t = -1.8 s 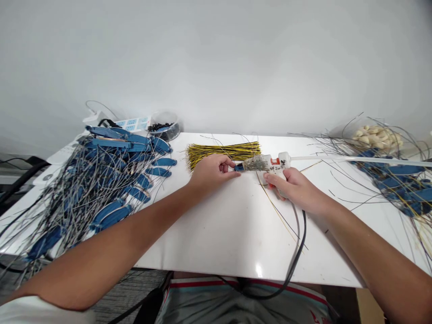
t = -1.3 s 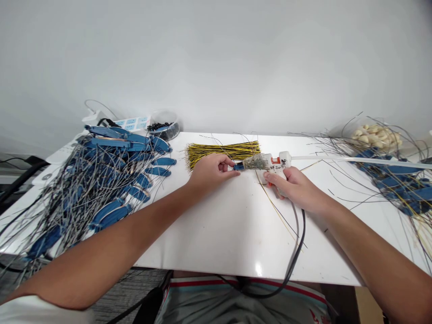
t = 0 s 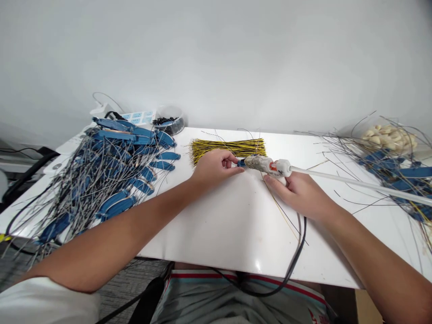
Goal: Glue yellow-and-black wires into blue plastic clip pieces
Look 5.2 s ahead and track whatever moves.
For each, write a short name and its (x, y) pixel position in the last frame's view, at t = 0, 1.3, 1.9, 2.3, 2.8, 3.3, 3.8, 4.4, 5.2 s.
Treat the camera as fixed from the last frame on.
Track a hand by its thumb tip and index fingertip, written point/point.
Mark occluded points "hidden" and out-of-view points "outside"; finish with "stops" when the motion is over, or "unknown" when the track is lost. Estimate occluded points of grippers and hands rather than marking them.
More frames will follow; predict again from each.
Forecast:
white hot glue gun: (271, 167) (302, 155) (297, 155) stops
blue plastic clip with wires: (241, 163) (246, 159) (245, 158) (244, 150) (246, 150) (248, 152) (249, 155) stops
yellow-and-black wire pair: (311, 167) (311, 167) (310, 169) (300, 184) (272, 172) (246, 161) stops
left hand: (244, 170)/(235, 165) (243, 168)/(235, 163) (243, 167)/(234, 162) (243, 160)/(233, 157) (243, 161)/(234, 156) (244, 162)/(236, 158) (246, 165)/(238, 161) stops
right hand: (266, 178)/(281, 191) (300, 154)/(297, 167) (271, 183)/(270, 184) (287, 150)/(288, 155) unknown

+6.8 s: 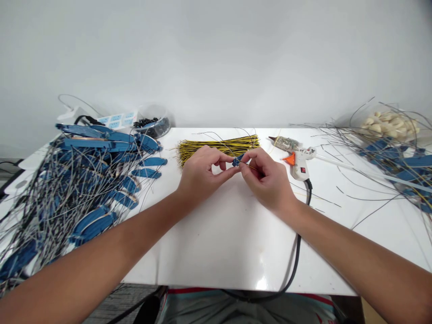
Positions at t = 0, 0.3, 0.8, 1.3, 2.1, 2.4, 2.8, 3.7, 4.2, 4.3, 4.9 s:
white hot glue gun: (296, 153) (296, 153) (296, 153) (296, 153) (296, 153) (296, 153) (296, 151) (398, 112) (416, 123) (421, 126) (282, 165)
yellow-and-black wire pair: (241, 163) (241, 163) (241, 162) (240, 162) (240, 161) (249, 168) (258, 177) (258, 176) (254, 175) (255, 176) (251, 185)
left hand: (242, 169)/(232, 166) (241, 169)/(231, 165) (241, 170)/(232, 163) (241, 168)/(233, 156) (242, 169)/(233, 158) (241, 168)/(232, 155) (241, 168)/(233, 156) (236, 163)/(227, 149) (235, 163)/(227, 149) (237, 164)/(229, 150) (241, 170)/(235, 157)
right hand: (244, 168)/(245, 167) (245, 166)/(244, 167) (245, 165)/(244, 166) (243, 166)/(242, 166) (245, 167)/(242, 166) (268, 153)/(267, 158) (288, 162)/(313, 180) (369, 130)/(371, 135) unknown

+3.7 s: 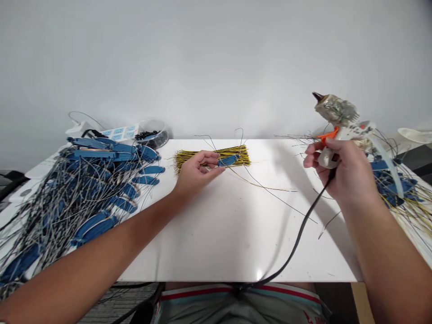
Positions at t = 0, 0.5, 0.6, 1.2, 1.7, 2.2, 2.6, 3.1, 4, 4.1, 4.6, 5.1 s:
white hot glue gun: (341, 128) (342, 136) (342, 139) (262, 170) stops
blue plastic clip with wires: (228, 161) (228, 161) (229, 163) (231, 169) stops
yellow-and-black wire pair: (245, 180) (242, 179) (243, 180) (240, 189) stops
left hand: (226, 169)/(218, 157) (225, 169)/(219, 158) (227, 170)/(220, 159) (230, 175)/(226, 164) stops

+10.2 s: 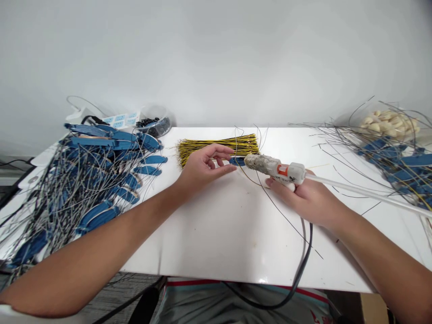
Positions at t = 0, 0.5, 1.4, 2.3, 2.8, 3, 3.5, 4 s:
white hot glue gun: (278, 170) (279, 169) (287, 160) (345, 133) (307, 149) (295, 154) hidden hidden
blue plastic clip with wires: (239, 161) (239, 160) (238, 158) (233, 146) hidden hidden hidden hidden
left hand: (238, 168)/(233, 153) (238, 167)/(232, 153) (236, 164)/(229, 152) (229, 152)/(221, 141) unknown
right hand: (269, 180)/(270, 187) (269, 180)/(269, 187) (275, 166)/(273, 184) (346, 128)/(322, 139) unknown

